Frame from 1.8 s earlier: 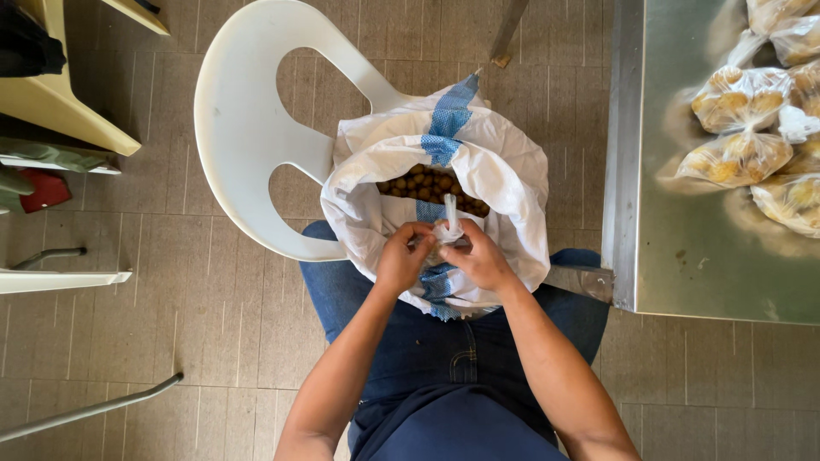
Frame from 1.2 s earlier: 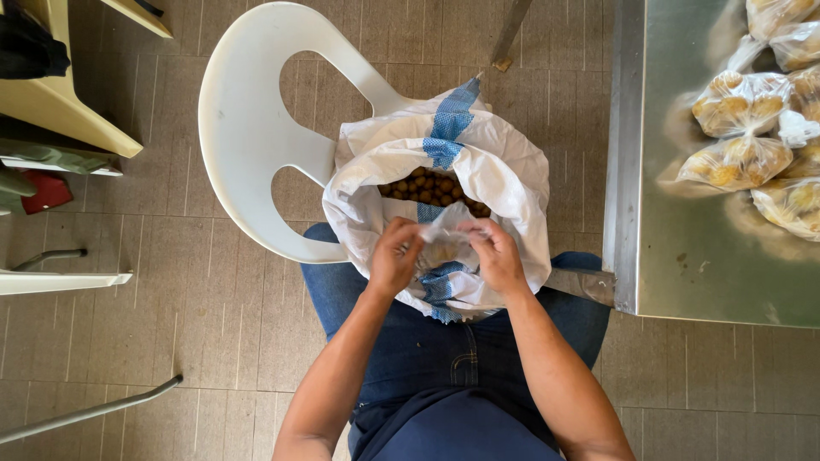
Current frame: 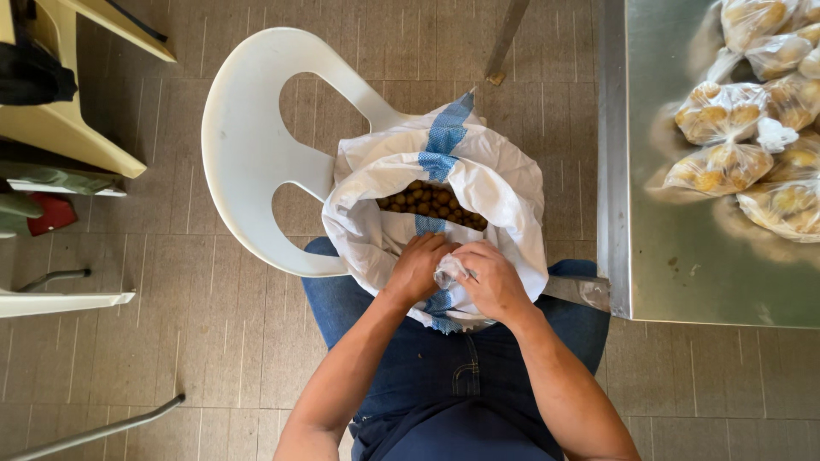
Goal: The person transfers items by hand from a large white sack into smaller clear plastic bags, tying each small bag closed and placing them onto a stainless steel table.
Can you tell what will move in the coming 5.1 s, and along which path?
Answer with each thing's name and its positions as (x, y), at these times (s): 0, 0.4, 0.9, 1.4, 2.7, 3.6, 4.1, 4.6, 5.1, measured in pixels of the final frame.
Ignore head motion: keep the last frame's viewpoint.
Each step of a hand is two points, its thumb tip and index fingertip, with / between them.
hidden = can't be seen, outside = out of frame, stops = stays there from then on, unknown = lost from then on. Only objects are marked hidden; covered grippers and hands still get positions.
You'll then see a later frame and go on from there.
clear plastic bag of small potatoes: (447, 269) (451, 260) (454, 269) (447, 278) (431, 235) (460, 314) (433, 220) (428, 257) (459, 240)
left hand: (452, 273)/(455, 248) (454, 270)/(461, 239) (448, 283)/(449, 265) (447, 285)/(450, 278) (415, 230)/(422, 223) (453, 297)/(465, 286) (430, 229)/(432, 229) (437, 245)/(443, 235) (469, 249)/(474, 241)
right hand: (454, 273)/(451, 260) (428, 303)/(412, 266) (469, 272)/(477, 270) (476, 284)/(471, 297) (437, 249)/(446, 233) (493, 271)/(493, 265) (435, 238)/(428, 247) (443, 240)/(443, 242) (481, 215)/(482, 228)

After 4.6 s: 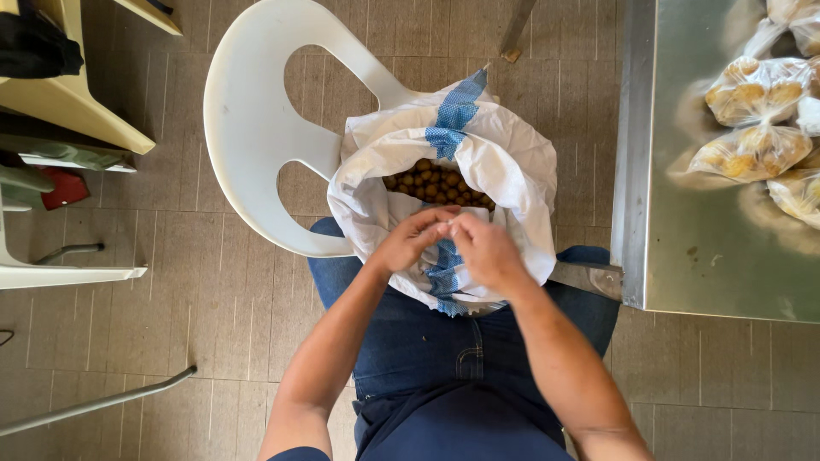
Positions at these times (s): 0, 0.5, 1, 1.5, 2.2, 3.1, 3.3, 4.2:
clear plastic bag of small potatoes: (438, 243) (470, 227) (456, 261) (477, 277) (463, 210) (441, 254) (439, 259) (448, 251)
left hand: (447, 231)/(453, 220) (480, 236)/(486, 227) (456, 258)/(460, 251) (465, 226)/(466, 226) (445, 211)/(438, 208) (448, 237)/(447, 230) stops
right hand: (454, 226)/(454, 228) (494, 200)/(494, 215) (501, 248)/(502, 241) (485, 237)/(460, 244) (441, 220)/(442, 224) (458, 237)/(457, 249) (456, 234)/(455, 248) (451, 238)/(454, 231)

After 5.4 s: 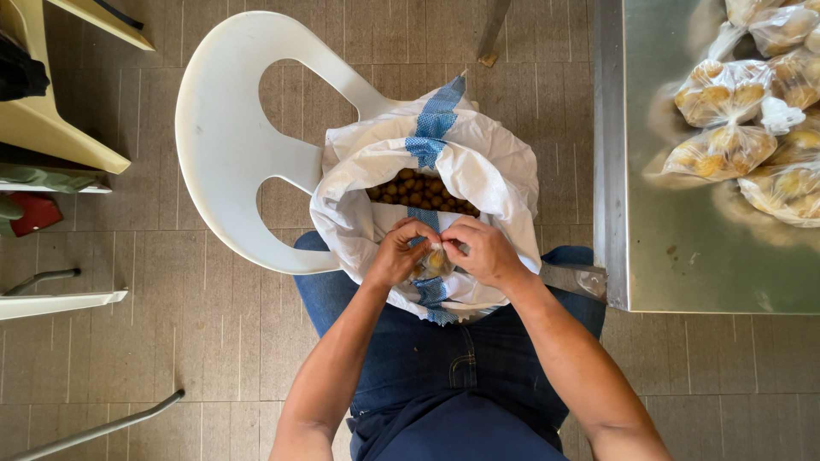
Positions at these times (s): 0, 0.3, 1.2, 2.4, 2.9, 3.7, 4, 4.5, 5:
clear plastic bag of small potatoes: (433, 261) (431, 265) (442, 256) outside (744, 110) stops
left hand: (436, 243)/(436, 243) (438, 246)/(438, 245) (447, 246)/(446, 239) (369, 302)/(370, 290) (318, 359)/(316, 354) (327, 273)/(327, 272) (328, 275)/(328, 273) (325, 301)/(326, 300) (323, 346)/(323, 342)
right hand: (444, 246)/(443, 236) (446, 245)/(447, 241) (461, 235)/(460, 233) (797, 237)/outside (526, 308)/(526, 296) (434, 248)/(438, 243) (435, 244)/(438, 239) (510, 283)/(513, 275) (465, 280)/(471, 261)

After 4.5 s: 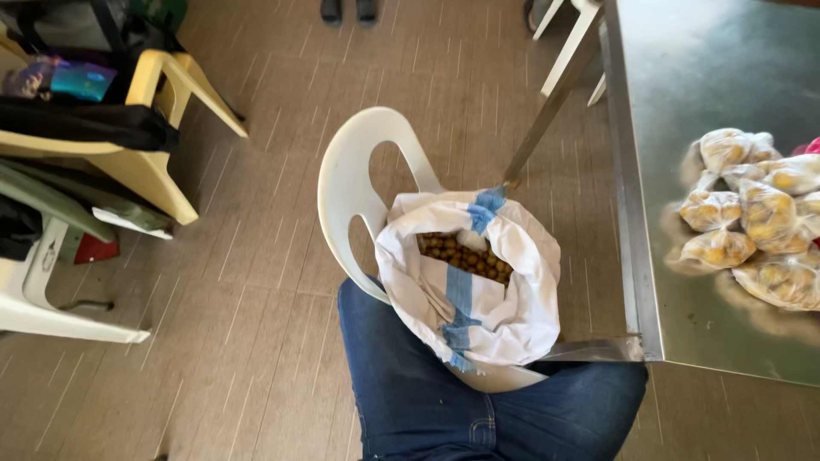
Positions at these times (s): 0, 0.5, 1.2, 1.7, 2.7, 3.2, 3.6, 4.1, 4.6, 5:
large white sack with blue stripe: (469, 275) (469, 275) (432, 283) (440, 290) (447, 246) (442, 273) (439, 262) stops
small clear plastic bag: hidden hidden hidden hidden (454, 229) (442, 234) (463, 238) (475, 236) (457, 239) (425, 243)
left hand: (333, 349)/(333, 347) (330, 400)/(329, 394) (424, 313)/(431, 298) (427, 337)/(435, 312) (444, 289)/(464, 275) (438, 293)/(449, 272) (453, 256)/(464, 228) (464, 254)/(462, 215) (431, 227)/(429, 226) (385, 243)/(395, 238)
right hand: (528, 346)/(531, 337) (486, 348)/(492, 327) (441, 317)/(450, 306) (454, 328)/(456, 302) (499, 198)/(510, 190) (453, 234)/(457, 225) (464, 241)/(472, 239) (495, 233)/(495, 241) (509, 229)/(508, 219) (437, 253)/(442, 230)

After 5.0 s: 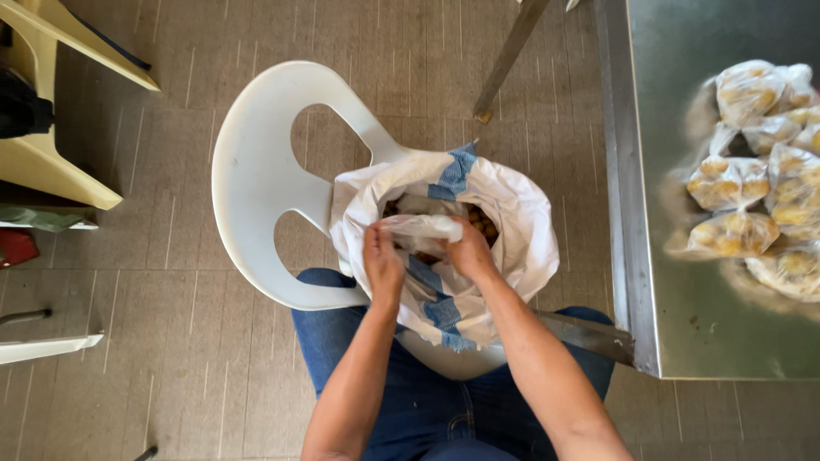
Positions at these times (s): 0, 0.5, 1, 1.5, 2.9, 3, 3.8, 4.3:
small clear plastic bag: (420, 232) (355, 284) (386, 315) (395, 324) (424, 290) (417, 292) (417, 293) (368, 300)
bundle of thin plastic bags: (425, 205) (450, 212) (430, 198) (439, 209) (450, 229) stops
left hand: (383, 227)/(392, 223) (320, 253)/(330, 246) (397, 301)/(398, 296) (382, 303)/(384, 293) (388, 317)/(388, 299) (397, 320)/(383, 295) (396, 298)/(396, 282) (334, 303)/(335, 284)
right hand: (433, 239)/(438, 217) (479, 212)/(477, 208) (441, 193)/(449, 189) (458, 206)/(463, 190) (468, 288)/(465, 280) (465, 297)/(461, 284) (457, 296)/(445, 279) (432, 297)/(430, 293)

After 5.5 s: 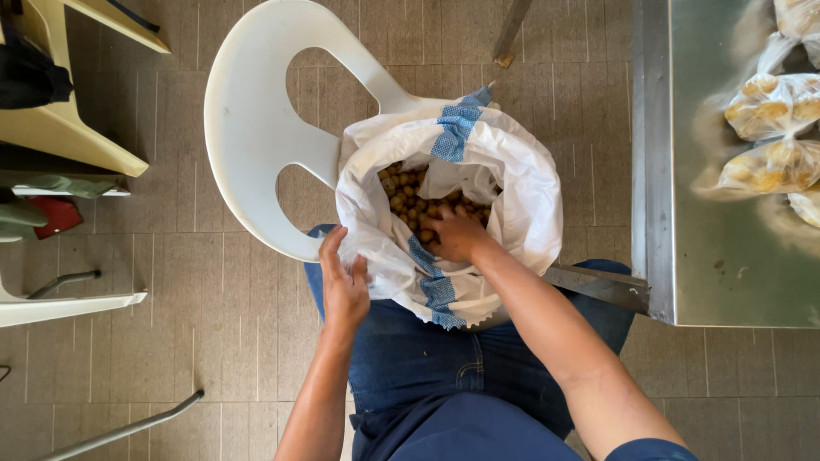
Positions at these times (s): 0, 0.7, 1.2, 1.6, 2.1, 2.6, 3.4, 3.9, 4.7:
small clear plastic bag: (382, 262) (410, 267) (429, 263) (434, 268) (420, 284) (422, 274) (434, 269) (422, 267) (425, 254)
handful of small potatoes: hidden (437, 237) (480, 226) (453, 255) (436, 266) (418, 278) (430, 270) (411, 269) hidden
handful of small potatoes: hidden hidden hidden hidden hidden (450, 219) (480, 252) (423, 260) hidden
left hand: (362, 262)/(344, 233) (382, 274)/(394, 269) (411, 275)/(410, 248) (442, 284)/(438, 237) (397, 306)/(409, 266) (411, 295)/(407, 243) (426, 287)/(418, 240) (411, 285)/(402, 239) (473, 281)/(471, 252)
right hand: (432, 255)/(419, 227) (436, 254)/(428, 245) (478, 214)/(474, 202) (463, 245)/(453, 234) (466, 216)/(457, 206) (444, 240)/(439, 203) (491, 230)/(483, 222) (453, 260)/(436, 251) (445, 272)/(422, 244)

